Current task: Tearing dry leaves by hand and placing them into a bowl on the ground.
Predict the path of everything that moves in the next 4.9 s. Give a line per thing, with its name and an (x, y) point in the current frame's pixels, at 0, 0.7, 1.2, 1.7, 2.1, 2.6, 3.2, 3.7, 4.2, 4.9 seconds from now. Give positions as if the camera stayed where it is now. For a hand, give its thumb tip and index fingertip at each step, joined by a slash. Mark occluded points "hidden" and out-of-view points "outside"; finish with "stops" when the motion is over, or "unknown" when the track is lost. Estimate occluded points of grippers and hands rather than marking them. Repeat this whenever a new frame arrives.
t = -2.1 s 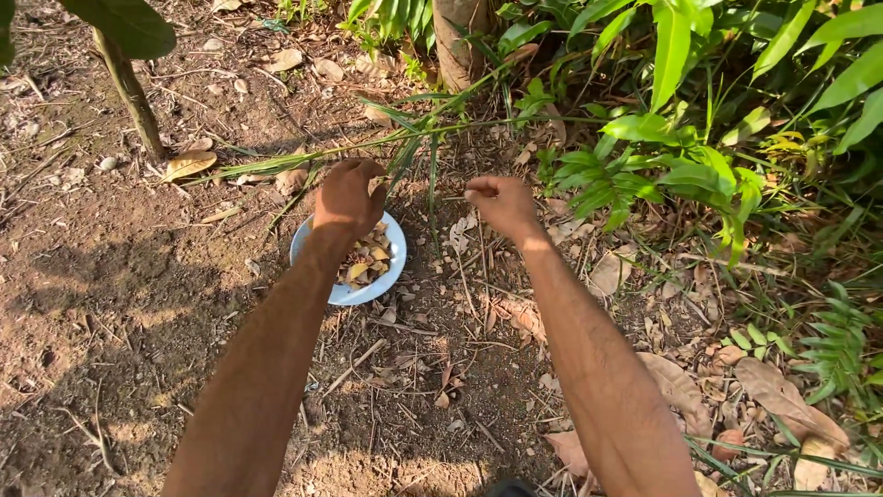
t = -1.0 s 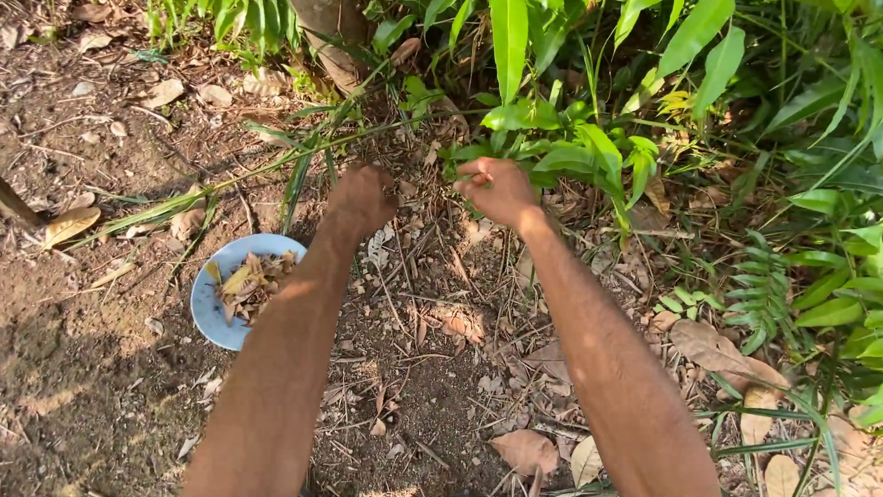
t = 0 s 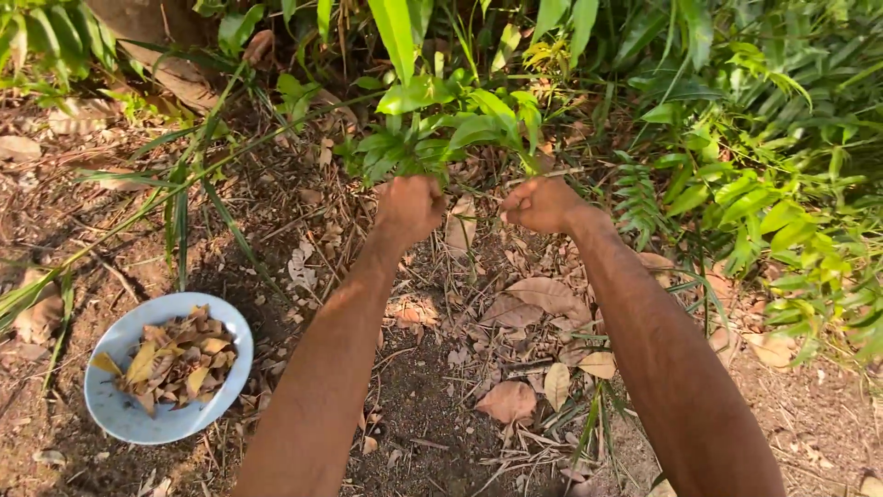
broad tan dry leaf with a dark midrib: (544, 295) (544, 295) (544, 295) (544, 295) (556, 235) (553, 182) (567, 192) (605, 137) (578, 56) (556, 63)
left hand: (444, 206)/(441, 206) (539, 233)/(540, 223) (519, 259)/(514, 251) (499, 280)/(495, 273) (521, 242)/(520, 241) (512, 213)/(515, 213) (520, 206)/(519, 209) (545, 147)/(528, 114) (501, 104)/(480, 57) (450, 84)/(440, 55)
right hand: (504, 220)/(502, 212) (607, 231)/(606, 221) (571, 257)/(569, 255) (558, 261)/(552, 256) (573, 238)/(579, 230) (558, 234)/(567, 199) (587, 181)/(585, 190) (630, 124)/(629, 135) (602, 52)/(604, 69) (582, 70)/(579, 68)

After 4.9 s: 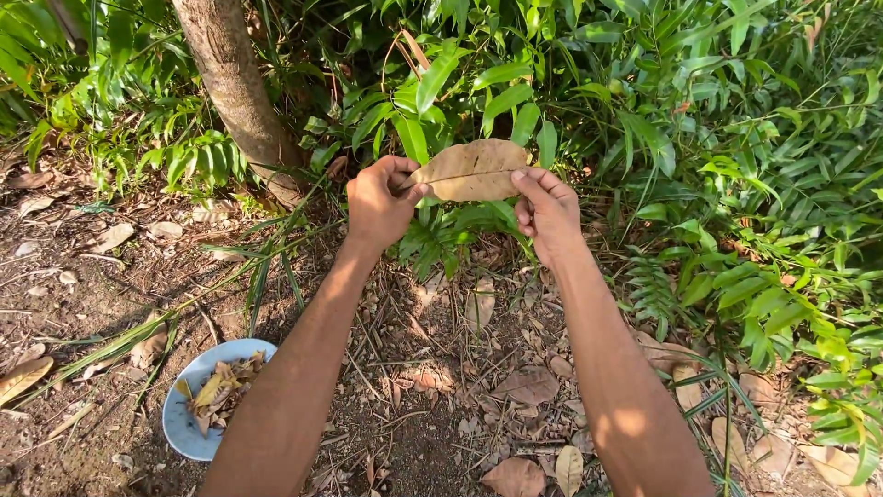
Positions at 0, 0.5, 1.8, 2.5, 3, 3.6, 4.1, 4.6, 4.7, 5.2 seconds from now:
broad tan dry leaf with a dark midrib: (473, 171) (477, 172) (454, 170) (470, 175) (448, 194) (449, 209) (449, 216) (458, 203) (460, 202) (431, 206)
left hand: (423, 185)/(417, 168) (432, 190)/(422, 172) (442, 179)/(437, 174) (451, 174)/(448, 173) (463, 195)/(462, 175) (451, 182)/(443, 181) (446, 188)/(437, 190) (450, 173)/(452, 190) (454, 173)/(456, 189) (428, 176)/(424, 189)
right hand: (513, 176)/(513, 175) (517, 176)/(521, 171) (472, 183)/(478, 167) (470, 190)/(490, 159) (450, 214)/(462, 182) (457, 197)/(466, 187) (459, 204)/(460, 194) (464, 193)/(460, 191) (465, 194)/(461, 193) (434, 220)/(435, 209)

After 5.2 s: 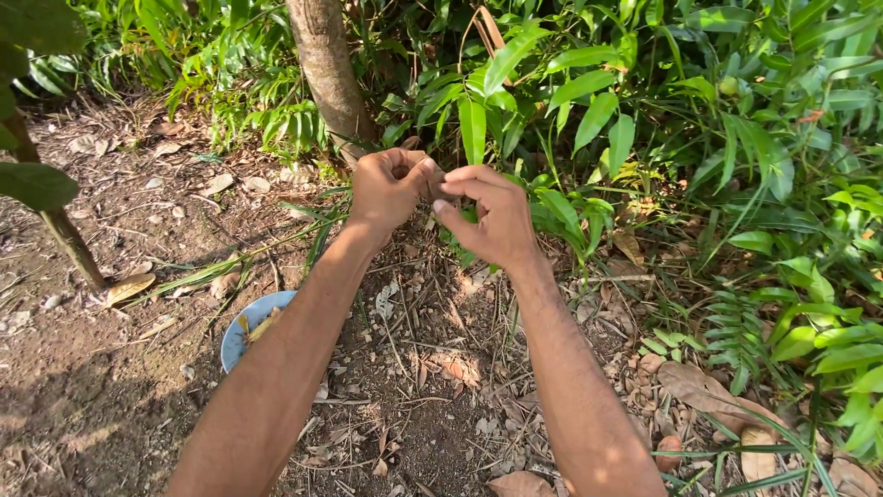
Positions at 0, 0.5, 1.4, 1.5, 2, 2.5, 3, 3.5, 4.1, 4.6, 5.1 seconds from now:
broad tan dry leaf with a dark midrib: (433, 186) (404, 186) (350, 188) (344, 185) (319, 196) (297, 177) (300, 182) (300, 183) (299, 179) (295, 179) (298, 191)
left hand: (439, 156)/(435, 169) (401, 154)/(402, 160) (338, 175)/(343, 184) (341, 182)/(341, 180) (328, 196)/(322, 184) (299, 177)/(295, 173) (294, 181)/(303, 177) (297, 180)/(300, 171) (299, 177)/(303, 171) (293, 179)/(299, 173) (283, 192)/(294, 194)
right hand: (437, 202)/(441, 191) (411, 178)/(409, 174) (349, 177)/(348, 177) (340, 177)/(339, 177) (321, 184)/(312, 175) (308, 190)/(305, 168) (307, 177)/(292, 172) (307, 181)/(288, 171) (303, 173)/(301, 174) (295, 180)/(293, 180) (312, 189)/(305, 194)

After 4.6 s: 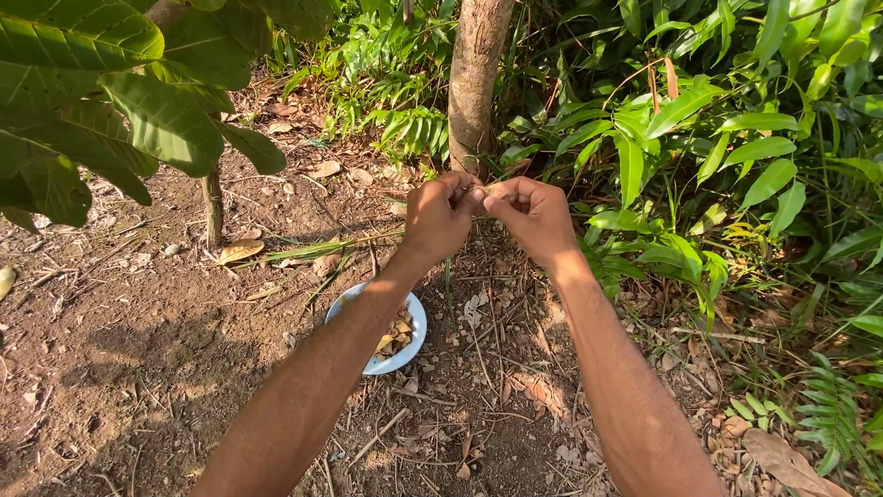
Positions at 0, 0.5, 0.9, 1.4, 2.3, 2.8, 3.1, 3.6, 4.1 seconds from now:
broad tan dry leaf with a dark midrib: (480, 197) (470, 208) (465, 206) (466, 198) (452, 182) (423, 180) (412, 199) hidden hidden
left hand: (476, 197)/(480, 192) (462, 207)/(459, 208) (455, 212)/(457, 199) (454, 193)/(459, 187) (444, 175)/(448, 175) (418, 157)/(419, 153) (412, 171)/(412, 169) (405, 220)/(396, 224) (321, 219)/(323, 224)
right hand: (483, 199)/(482, 199) (483, 208)/(477, 212) (473, 221)/(475, 210) (463, 200)/(465, 197) (457, 182)/(458, 179) (426, 186)/(422, 185) (417, 204)/(410, 203) (397, 250)/(401, 255) (363, 288)/(357, 289)

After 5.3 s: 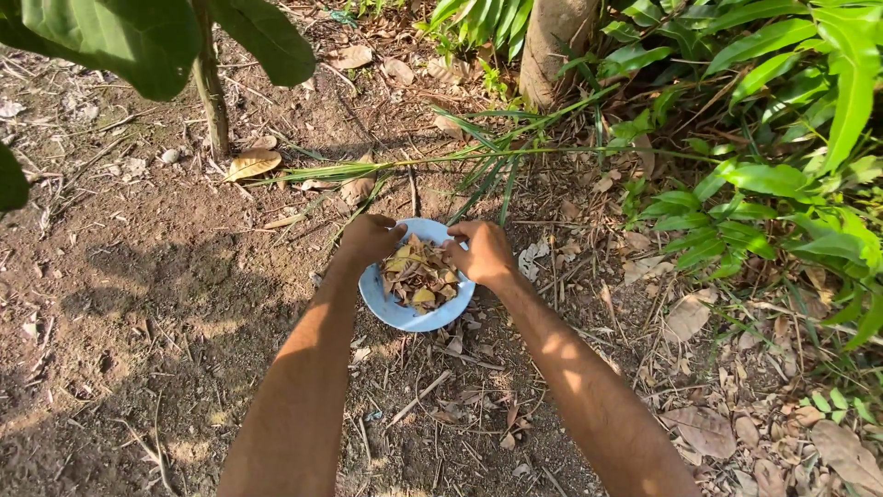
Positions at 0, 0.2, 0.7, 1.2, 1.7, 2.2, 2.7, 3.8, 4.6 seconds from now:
left hand: (411, 233)/(399, 230) (424, 235)/(416, 226) (505, 211)/(507, 189) (603, 242)/(609, 218) (757, 304)/(767, 278) outside outside/(878, 400) (793, 424)/(801, 413) (772, 417)/(782, 406)
right hand: (450, 247)/(448, 237) (468, 247)/(467, 236) (575, 226)/(575, 207) (685, 264)/(685, 242) (856, 305)/(863, 285) outside outside outside (806, 494)/outside

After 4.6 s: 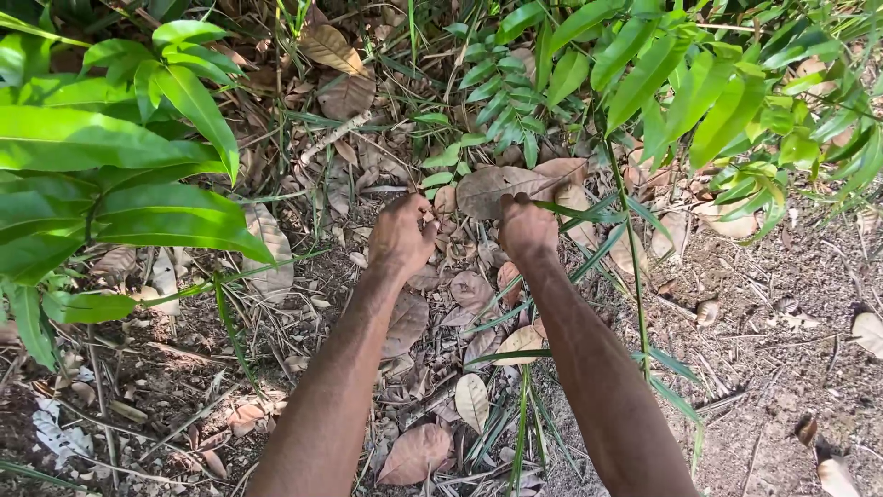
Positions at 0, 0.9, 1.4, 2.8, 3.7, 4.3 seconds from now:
oval brown dry leaf with a small hole: (497, 192) (492, 193) (486, 189) (463, 192) (499, 149) (493, 64)
left hand: (428, 224)/(425, 207) (443, 227)/(442, 209) (455, 212)/(449, 192) (435, 189)/(436, 185) (456, 102)/(456, 94) (387, 38)/(376, 25)
right hand: (511, 227)/(523, 232) (509, 224)/(514, 232) (490, 220)/(498, 190) (490, 192)/(490, 190) (535, 152)/(529, 135) (541, 94)/(535, 83)

